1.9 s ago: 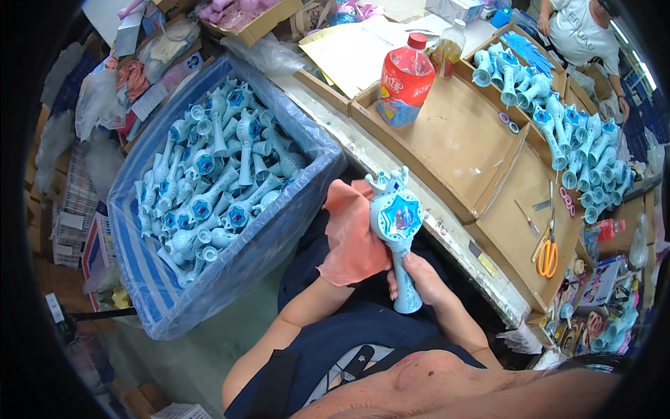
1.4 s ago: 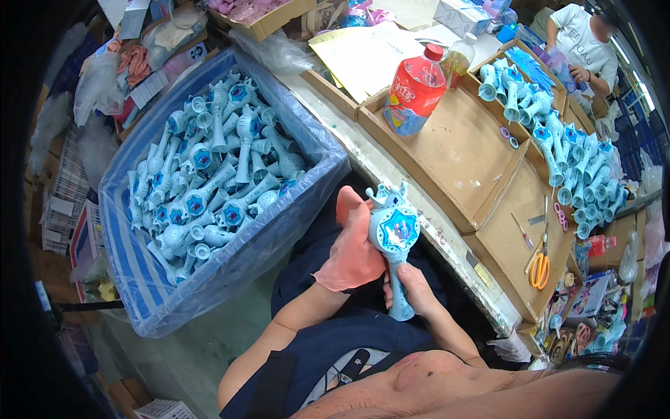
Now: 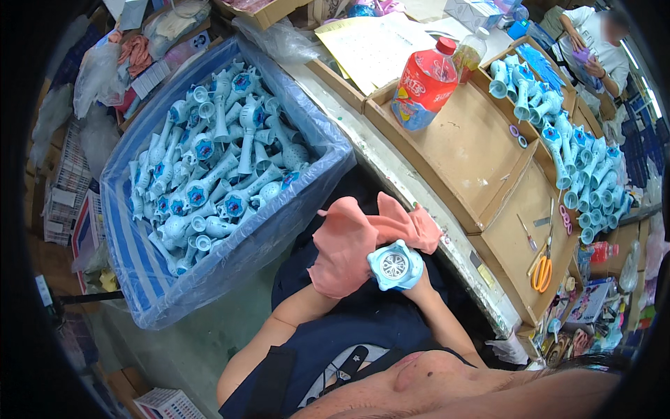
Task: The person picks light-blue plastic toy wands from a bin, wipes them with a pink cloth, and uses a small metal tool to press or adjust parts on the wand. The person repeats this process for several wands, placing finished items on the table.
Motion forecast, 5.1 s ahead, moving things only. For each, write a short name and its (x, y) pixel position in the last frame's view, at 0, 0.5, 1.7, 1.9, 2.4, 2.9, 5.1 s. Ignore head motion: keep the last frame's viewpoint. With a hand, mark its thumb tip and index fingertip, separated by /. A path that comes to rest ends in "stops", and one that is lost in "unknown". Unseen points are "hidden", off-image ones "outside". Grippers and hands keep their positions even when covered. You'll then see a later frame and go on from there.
light-blue toy wand: (396, 267) (399, 260) (403, 284) (405, 285) (406, 258) (565, 116) hidden
pink cloth: (354, 241) (360, 246) (375, 247) (379, 248) (345, 226) (244, 236) (269, 225)
left hand: (394, 250)/(403, 235) (386, 246)/(404, 228) (405, 252)/(408, 241) (409, 259)/(414, 247) (358, 188)/(388, 209) (212, 202)/(265, 207) (292, 197)/(300, 181)
right hand: (379, 275)/(385, 250) (385, 278)/(384, 257) (388, 296)/(395, 251) (391, 288)/(394, 259) (440, 310)/(436, 289) (563, 116)/(558, 130) (329, 266)/(337, 250)

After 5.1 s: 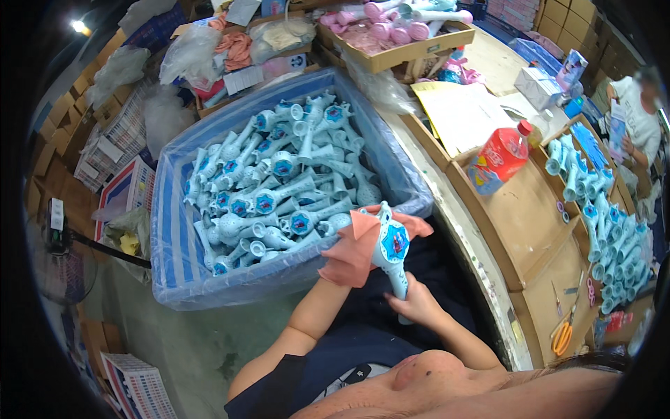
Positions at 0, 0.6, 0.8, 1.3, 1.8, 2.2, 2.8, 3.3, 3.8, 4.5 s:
light-blue toy wand: (394, 257) (400, 252) (408, 243) (407, 269) (417, 302) (417, 300) (421, 304) (432, 306) (424, 300) (437, 301)
pink cloth: (354, 247) (365, 261) (383, 266) (387, 278) (394, 258) (387, 263) (400, 261) (410, 279) (395, 289) (400, 283)
left hand: (386, 227)/(389, 216) (378, 219)/(405, 224) (381, 218)/(415, 220) (394, 220)/(437, 247) (428, 255)/(416, 252) (430, 261)/(428, 261) (440, 253)/(440, 236) (435, 272)/(442, 267) (436, 275)/(436, 277) (422, 248)/(435, 283)
right hand: (383, 299)/(393, 287) (394, 289)/(409, 282) (398, 289)/(413, 280) (392, 301)/(399, 295) (420, 339)/(432, 329) (421, 337)/(435, 330) (421, 338)/(435, 329) (422, 308)/(429, 301) (414, 318)/(431, 295) (448, 300)/(451, 300)

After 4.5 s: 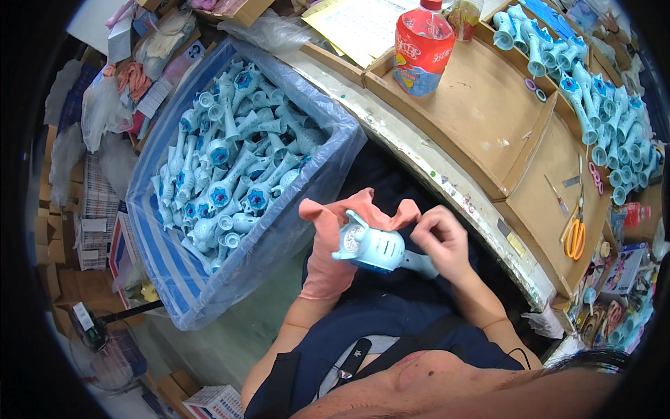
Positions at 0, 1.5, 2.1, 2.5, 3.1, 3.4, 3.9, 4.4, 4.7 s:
light-blue toy wand: (383, 250) (383, 247) (379, 244) (376, 244) (357, 241) (367, 245) (356, 203) (428, 201) (419, 200)
pink cloth: (330, 243) (342, 251) (339, 246) (339, 243) (316, 237) (312, 228) (353, 249) (379, 263) (377, 255)
left hand: (337, 196)/(379, 227) (371, 234)/(379, 222) (384, 223)/(382, 226) (380, 218)/(383, 224) (351, 214)/(353, 203) (334, 208)/(356, 193) (366, 205)/(380, 204) (425, 258)/(412, 235) (425, 253)/(422, 238)
right hand: (413, 234)/(418, 233) (391, 249)/(397, 237) (452, 195)/(457, 194) (394, 248)/(396, 236) (380, 252)/(385, 231) (398, 257)/(403, 244) (373, 269)/(368, 252) (447, 152)/(442, 140) (435, 158)/(434, 149)

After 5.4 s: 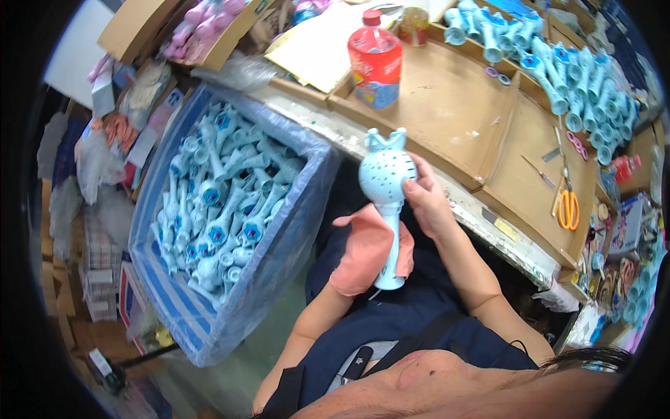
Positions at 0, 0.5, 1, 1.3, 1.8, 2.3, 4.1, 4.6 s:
light-blue toy wand: (387, 205) (280, 204) (297, 201) (306, 202) (318, 203) stops
pink cloth: (366, 247) (278, 223) (294, 216) (305, 223) (315, 224) (318, 225) (322, 230) (321, 232)
flat metal blade tool: (489, 216) (489, 216) (491, 229) (390, 253) (372, 226) (373, 229) (386, 213) (389, 225)
left hand: (401, 233)/(407, 253) (282, 192)/(296, 199) (285, 184)/(288, 184) (293, 181)/(300, 188) (306, 182)/(316, 182) (307, 185)/(313, 187) (355, 202)/(345, 204) (352, 201)/(350, 206)
right hand: (403, 182)/(392, 156) (488, 231)/(493, 217) (501, 234)/(500, 230) (388, 253)/(391, 248) (372, 230)/(379, 226) (375, 233)/(376, 233) (381, 235)/(391, 230) (385, 230)/(398, 228)

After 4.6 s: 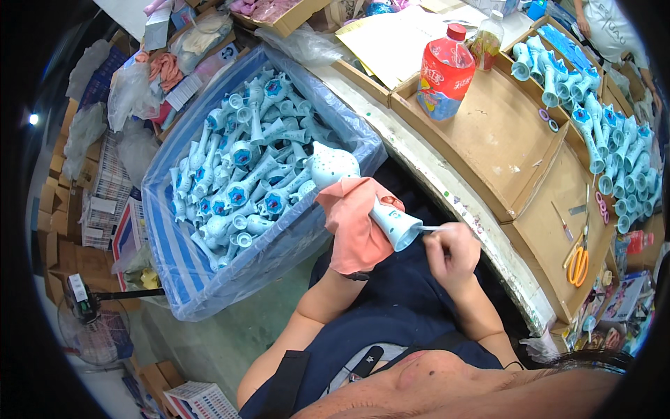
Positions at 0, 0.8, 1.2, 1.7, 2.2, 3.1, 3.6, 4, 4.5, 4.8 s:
light-blue toy wand: (360, 193) (360, 197) (397, 228) (448, 239) (467, 233) (461, 239) (461, 237) (463, 234) (479, 231) (469, 236)
pink cloth: (356, 222) (349, 236) (364, 261) (406, 259) (428, 247) (422, 250) (424, 250) (426, 248) (441, 242) (429, 248)
flat metal blade tool: (428, 233) (485, 221) (483, 238) (504, 236) (518, 238) (516, 234) (514, 229) (510, 228) (522, 232) (508, 230)
left hand: (395, 200)/(392, 204) (376, 213)/(386, 212) (380, 227)/(374, 233) (451, 253)/(450, 233) (463, 242)/(457, 244) (446, 239)/(440, 240) (443, 236)/(442, 240) (461, 243)/(455, 248) (475, 243)/(472, 235) (460, 247)/(461, 240)
right hand: (416, 237)/(430, 238) (484, 223)/(480, 222) (494, 234)/(476, 234) (509, 235)/(496, 229) (515, 236)/(520, 237) (516, 232)/(520, 235) (516, 229)/(516, 232) (510, 229)/(512, 232) (521, 230)/(525, 234) (510, 233)/(513, 235)

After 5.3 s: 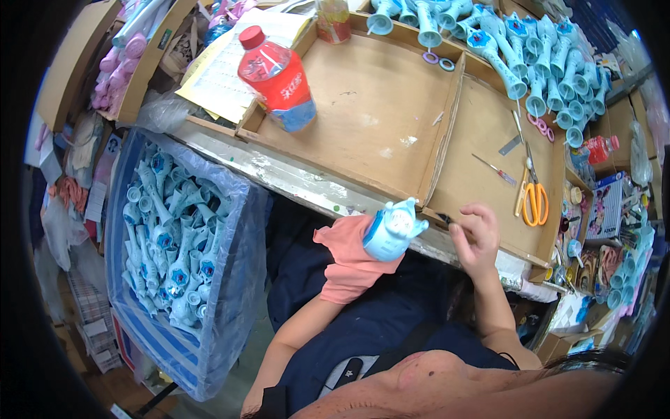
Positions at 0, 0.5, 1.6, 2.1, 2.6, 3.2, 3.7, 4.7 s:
light-blue toy wand: (389, 234) (371, 268) (331, 246) (321, 235) (293, 237) (287, 243) (297, 238) (311, 234)
pink cloth: (351, 259) (332, 269) (301, 288) (300, 277) (302, 273) (300, 279) (308, 276) (315, 279)
flat metal blade tool: (447, 220) (434, 235) stops
thin screwdriver with clear-pink handle: (494, 169) (494, 169) (494, 169) (494, 169) (494, 169) (481, 185) (407, 283) (385, 274)
left hand: (390, 245)/(385, 231) (379, 266)/(365, 241) (340, 260)/(341, 237) (327, 259)/(325, 254) (314, 248)/(315, 251) (309, 247)/(305, 256) (322, 250)/(319, 248) (306, 244)/(309, 241)
right hand: (451, 225)/(456, 224) (412, 271)/(434, 238) (379, 284)/(356, 293) (361, 289)/(351, 279) (465, 190)/(466, 180) (486, 192)/(501, 183) (426, 286)/(426, 277) (402, 266)/(400, 271)

